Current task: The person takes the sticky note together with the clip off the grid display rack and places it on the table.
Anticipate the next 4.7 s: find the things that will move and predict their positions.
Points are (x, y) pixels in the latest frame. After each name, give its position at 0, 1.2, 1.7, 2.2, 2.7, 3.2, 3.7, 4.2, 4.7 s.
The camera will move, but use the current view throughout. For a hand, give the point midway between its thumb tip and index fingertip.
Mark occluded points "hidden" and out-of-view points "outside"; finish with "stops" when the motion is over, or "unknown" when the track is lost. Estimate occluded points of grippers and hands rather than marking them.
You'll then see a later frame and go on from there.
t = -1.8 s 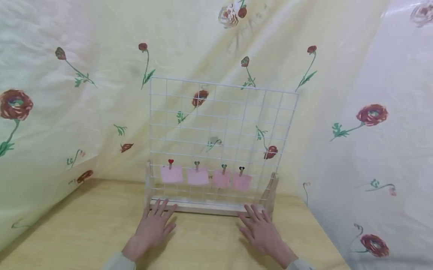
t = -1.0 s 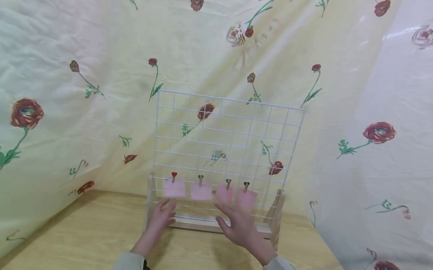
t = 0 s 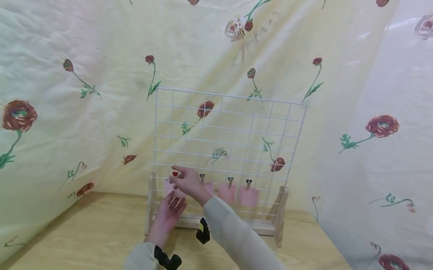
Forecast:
pink sticky note: (173, 189) (172, 189) (173, 190) (171, 190) (173, 192) (176, 196) (176, 201) (177, 211) (175, 223)
wooden clip with red heart: (175, 175) (174, 176) (177, 175) (186, 174) (195, 177) (203, 183) (209, 189) (215, 199) (226, 211)
left hand: (182, 191) (181, 193) (178, 193) (174, 194) (175, 197) (175, 198) (174, 201) (176, 208) (174, 222)
right hand: (178, 172) (180, 174) (182, 172) (191, 171) (201, 176) (209, 184) (216, 190) (222, 201) (232, 213)

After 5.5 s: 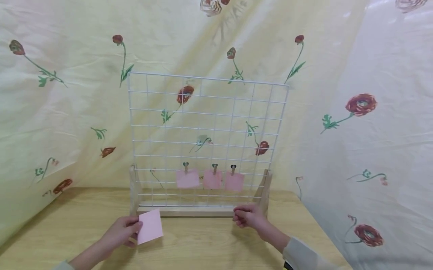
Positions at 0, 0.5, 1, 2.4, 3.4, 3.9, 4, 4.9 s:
pink sticky note: (150, 227) (145, 233) (145, 240) (147, 243) stops
wooden clip with red heart: (235, 211) (245, 219) (247, 229) (247, 227) (248, 233) hidden hidden hidden
left hand: (149, 223) (144, 227) (146, 231) (147, 229) (176, 198) (182, 186) (183, 184) (185, 181)
right hand: (242, 211) (252, 221) (253, 230) (252, 227) (216, 192) (198, 170) (196, 167) (191, 164)

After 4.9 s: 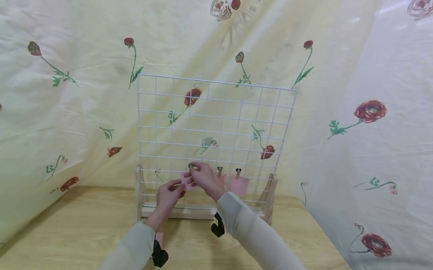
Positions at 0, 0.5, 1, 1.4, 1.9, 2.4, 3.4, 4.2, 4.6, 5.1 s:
pink sticky note: (189, 184) (189, 184) (190, 183) (188, 187) (188, 198) (188, 216) (186, 239) (187, 243) stops
wooden clip with green heart: (191, 167) (191, 167) (190, 166) (191, 166) (200, 179) (220, 198) (232, 236) (233, 240) stops
left hand: (190, 183) (190, 184) (189, 185) (186, 190) (185, 203) (183, 219) (182, 239) (180, 242) (182, 239) (200, 218)
right hand: (196, 166) (197, 166) (197, 163) (197, 165) (205, 183) (224, 201) (238, 238) (238, 238) (239, 237) (237, 211)

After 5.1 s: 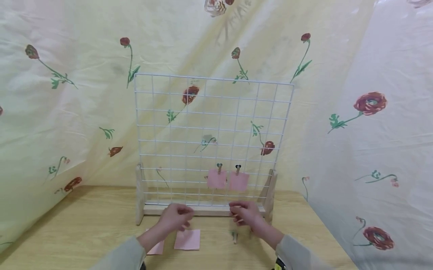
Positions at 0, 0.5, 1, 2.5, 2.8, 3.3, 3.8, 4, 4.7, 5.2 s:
pink sticky note: (217, 178) (217, 178) (214, 178) (212, 181) (214, 190) (216, 210) (218, 227) (218, 231) (217, 237) (217, 238)
wooden clip with gray-blue heart: (219, 168) (219, 168) (219, 166) (223, 164) (228, 166) (243, 187) (257, 215) (259, 221) (263, 233) (262, 236)
left hand: (201, 214) (214, 187) (217, 179) (212, 184) (215, 195) (217, 215) (219, 232) (220, 235) (218, 241) (214, 245)
right hand: (237, 206) (231, 171) (227, 164) (228, 163) (233, 166) (249, 187) (263, 215) (264, 223) (268, 233) (270, 233)

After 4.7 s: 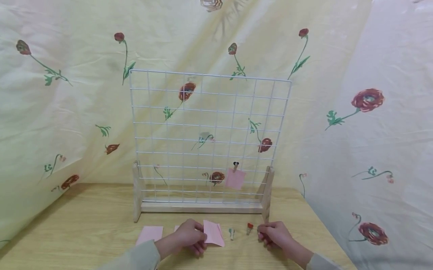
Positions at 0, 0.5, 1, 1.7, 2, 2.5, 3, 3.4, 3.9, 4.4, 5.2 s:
pink sticky note: (235, 178) (235, 178) (235, 178) (235, 178) (235, 178) (234, 179) (234, 179) (233, 181) (217, 185) (188, 200) (141, 220)
wooden clip with black heart: (235, 166) (235, 166) (235, 166) (235, 166) (235, 166) (236, 165) (236, 165) (239, 164) (252, 173) (256, 193) (268, 225)
left hand: (215, 238) (211, 241) (213, 225) (230, 186) (234, 180) (234, 181) (234, 182) (232, 183) (215, 188) (188, 203) (137, 224)
right hand: (265, 230) (267, 229) (263, 216) (245, 167) (241, 163) (241, 166) (242, 166) (245, 165) (258, 173) (263, 194) (274, 224)

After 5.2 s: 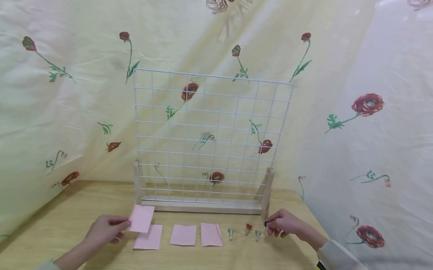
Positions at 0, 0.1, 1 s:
pink sticky note: (141, 218) (136, 222) (126, 236)
left hand: (137, 222) (132, 225) (122, 239)

